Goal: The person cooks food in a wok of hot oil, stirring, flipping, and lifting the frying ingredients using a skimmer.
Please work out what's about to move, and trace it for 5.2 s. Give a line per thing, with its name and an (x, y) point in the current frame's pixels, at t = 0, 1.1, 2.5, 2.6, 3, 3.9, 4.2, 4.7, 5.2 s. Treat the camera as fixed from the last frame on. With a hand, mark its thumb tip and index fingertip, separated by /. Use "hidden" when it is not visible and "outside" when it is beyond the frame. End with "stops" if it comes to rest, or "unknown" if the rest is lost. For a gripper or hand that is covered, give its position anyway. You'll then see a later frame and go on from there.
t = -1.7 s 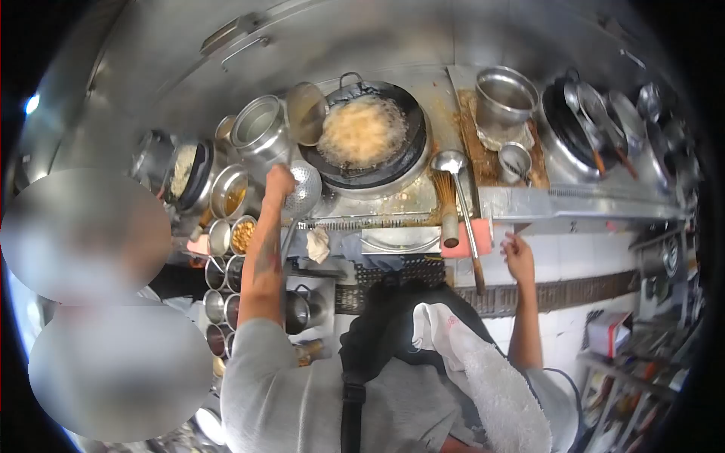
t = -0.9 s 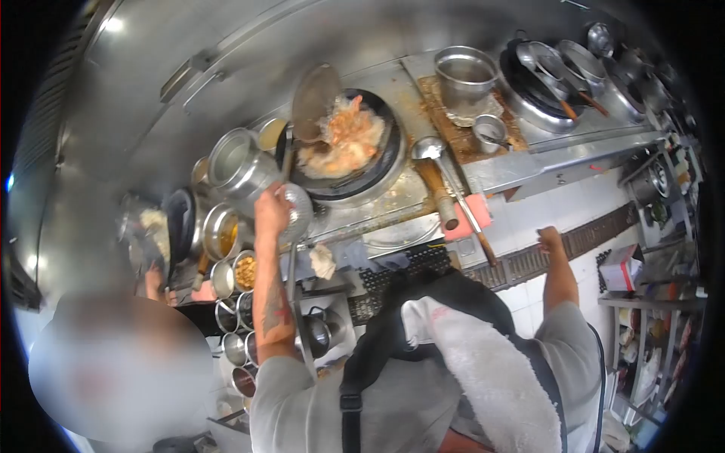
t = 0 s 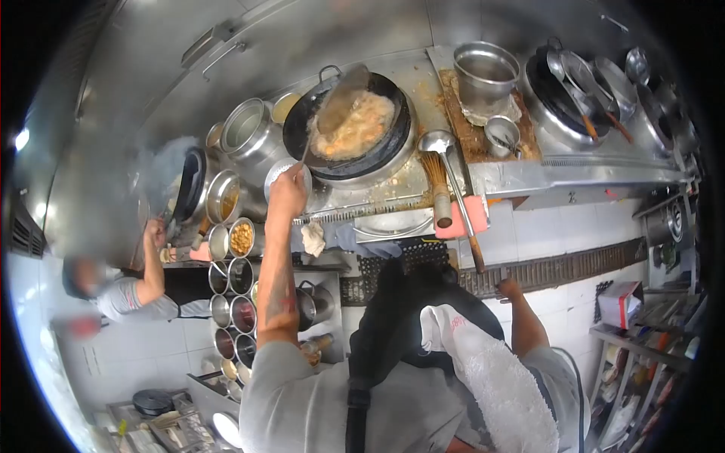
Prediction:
wire mesh skimmer: (338, 106) (289, 88) (284, 115) (303, 135) (285, 119) (298, 91) (304, 92) (318, 129) (319, 129)
left hand: (302, 165)/(304, 158) (275, 165)/(279, 160) (261, 178)/(264, 175) (265, 186)/(269, 184) (252, 173)/(255, 166) (251, 168)/(254, 162) (267, 153)/(269, 150) (290, 170)/(299, 169) (280, 185)/(289, 186)
right hand: (495, 281)/(494, 285) (445, 298)/(444, 299) (447, 311)/(445, 310) (441, 305)/(439, 305) (432, 270)/(435, 271) (438, 258)/(441, 258) (433, 258)/(437, 261) (447, 278)/(449, 278) (450, 280)/(451, 282)

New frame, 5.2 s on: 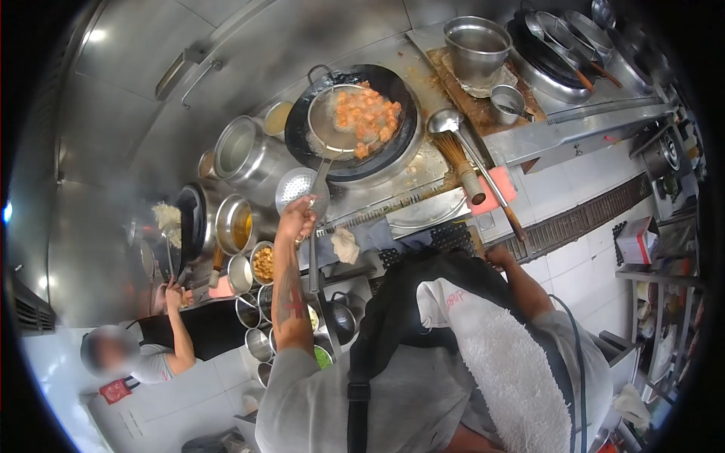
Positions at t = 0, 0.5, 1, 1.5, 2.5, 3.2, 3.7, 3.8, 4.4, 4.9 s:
wire mesh skimmer: (336, 127) (315, 99) (322, 104) (296, 85) (323, 115) (288, 81) (341, 75) (338, 87) (342, 126) (350, 92)
left hand: (306, 195)/(316, 195) (291, 187)/(291, 184) (311, 189)/(310, 184) (299, 181)/(296, 171) (292, 192)/(293, 182) (368, 169)/(374, 168) (365, 294)/(366, 295) (370, 303)/(369, 304) (373, 312)/(369, 309) (377, 307)/(378, 305)
right hand: (487, 255)/(489, 257) (483, 251)/(485, 253) (501, 266)/(503, 265) (464, 226)/(466, 227) (474, 253)/(476, 253) (354, 136)/(350, 135) (408, 84)/(409, 84) (404, 101)/(403, 102) (399, 142)/(397, 140) (407, 132)/(404, 123)

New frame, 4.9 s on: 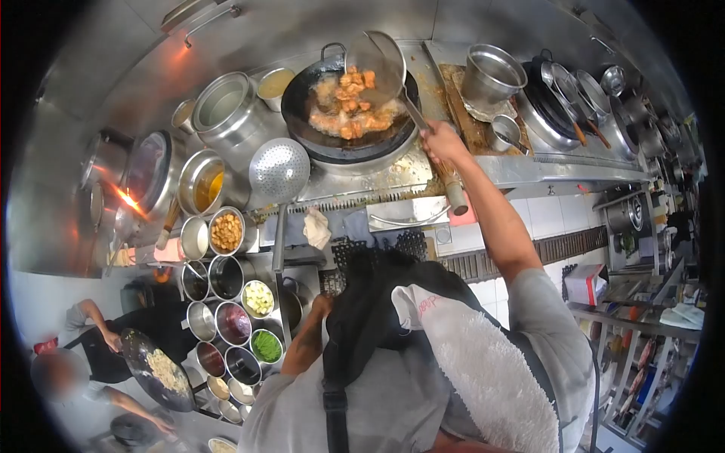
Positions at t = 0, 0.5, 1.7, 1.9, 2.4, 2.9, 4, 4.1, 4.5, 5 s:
wire mesh skimmer: (379, 75) (376, 76) (368, 95) (359, 82) (396, 75) (318, 88) (348, 81) (336, 72) (332, 77) (308, 92)
steel ladle with wooden handle: (444, 157) (444, 157) (444, 157) (444, 157) (444, 157) (521, 161) (467, 120) (457, 129) (443, 104) (419, 92)
left hand: (334, 299)/(335, 297) (341, 303)/(341, 300) (346, 309)/(348, 309) (373, 292)/(373, 283) (360, 174)/(365, 168) (292, 124)/(292, 134) (301, 145)/(305, 148) (297, 139)/(298, 139) (292, 144)/(287, 141) (289, 137)/(292, 141)
right hand: (424, 130)/(420, 120) (459, 158)/(449, 136) (439, 159)/(435, 146) (415, 136)/(415, 122) (445, 174)/(447, 161) (478, 223)/(476, 224) (440, 171)/(438, 170) (433, 166)/(434, 170) (430, 147)/(432, 151) (421, 138)/(423, 135)

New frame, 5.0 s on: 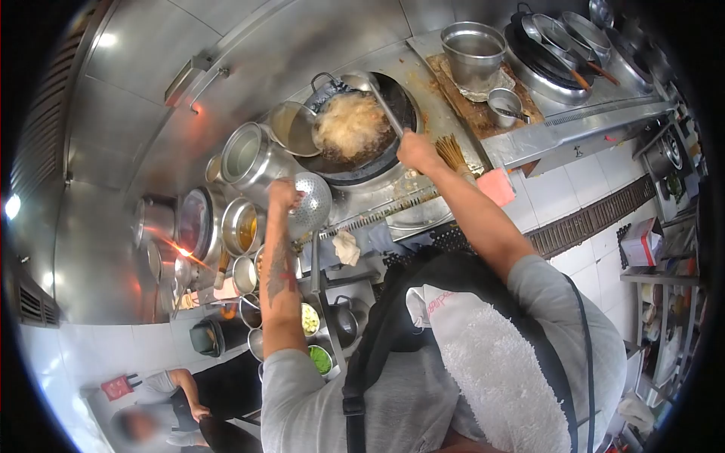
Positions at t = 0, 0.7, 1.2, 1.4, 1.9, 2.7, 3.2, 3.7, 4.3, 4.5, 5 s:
wire mesh skimmer: (296, 134) (331, 121) (309, 101) (299, 99) (344, 85) (340, 143) (317, 137) (317, 103) (323, 109) (317, 65) (339, 133)
steel ladle with wooden handle: (381, 103) (399, 130) (462, 125) (476, 160) (474, 167) stops
left hand: (291, 177)/(297, 179) (316, 186)/(319, 186) (287, 175)/(286, 174) (297, 203)/(296, 201) (332, 169)/(329, 166) (321, 201)/(322, 201) (310, 199)/(308, 192) (318, 170)/(315, 169) (309, 154)/(310, 159) (313, 139)/(312, 136) (313, 183)/(312, 182)
right hand: (405, 143)/(407, 140) (436, 173)/(433, 150) (503, 197)/(503, 174) (513, 221)/(515, 197) (518, 213)/(522, 193) (593, 381)/(605, 387) (583, 375)/(597, 396) stops

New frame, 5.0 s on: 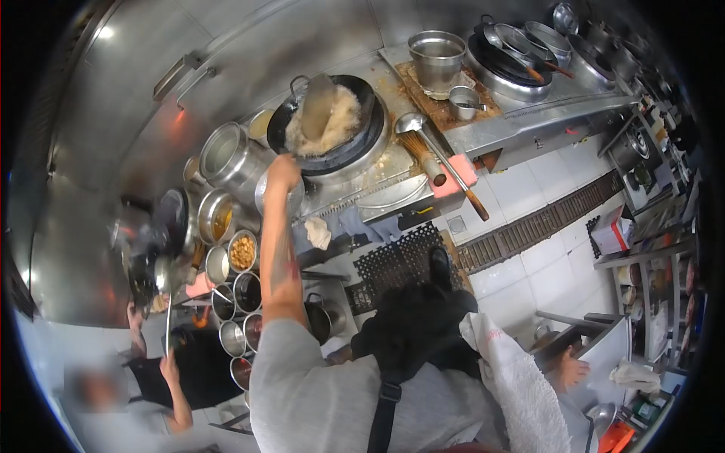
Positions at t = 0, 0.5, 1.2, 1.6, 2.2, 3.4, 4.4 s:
wire mesh skimmer: (316, 111) (297, 110) (316, 119) (312, 113) (306, 91) (303, 84) (295, 113)
left hand: (291, 154)/(290, 155) (267, 151)/(268, 153) (299, 156)/(306, 157) (289, 169)/(295, 170) (293, 192)/(292, 187) (288, 158)/(287, 156) (287, 163)/(287, 161)

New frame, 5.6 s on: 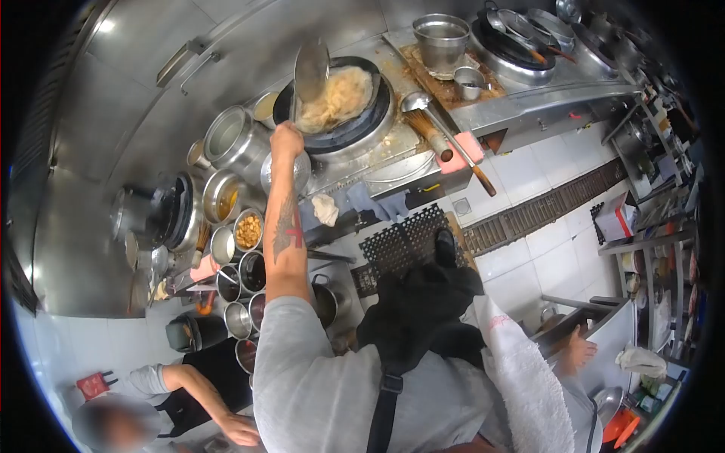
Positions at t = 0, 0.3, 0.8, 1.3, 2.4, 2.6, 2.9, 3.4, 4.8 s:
wire mesh skimmer: (309, 77) (333, 89) (343, 99) (266, 154) (325, 100) (345, 89) (322, 91) (296, 56) (328, 55)
left hand: (296, 128)/(295, 131) (301, 141)/(302, 142) (314, 144)/(321, 144) (285, 229)/(286, 223) (304, 138)/(310, 138) (318, 136)/(325, 136) (298, 148)/(304, 145) (281, 118)/(280, 122) (317, 118)/(317, 120)

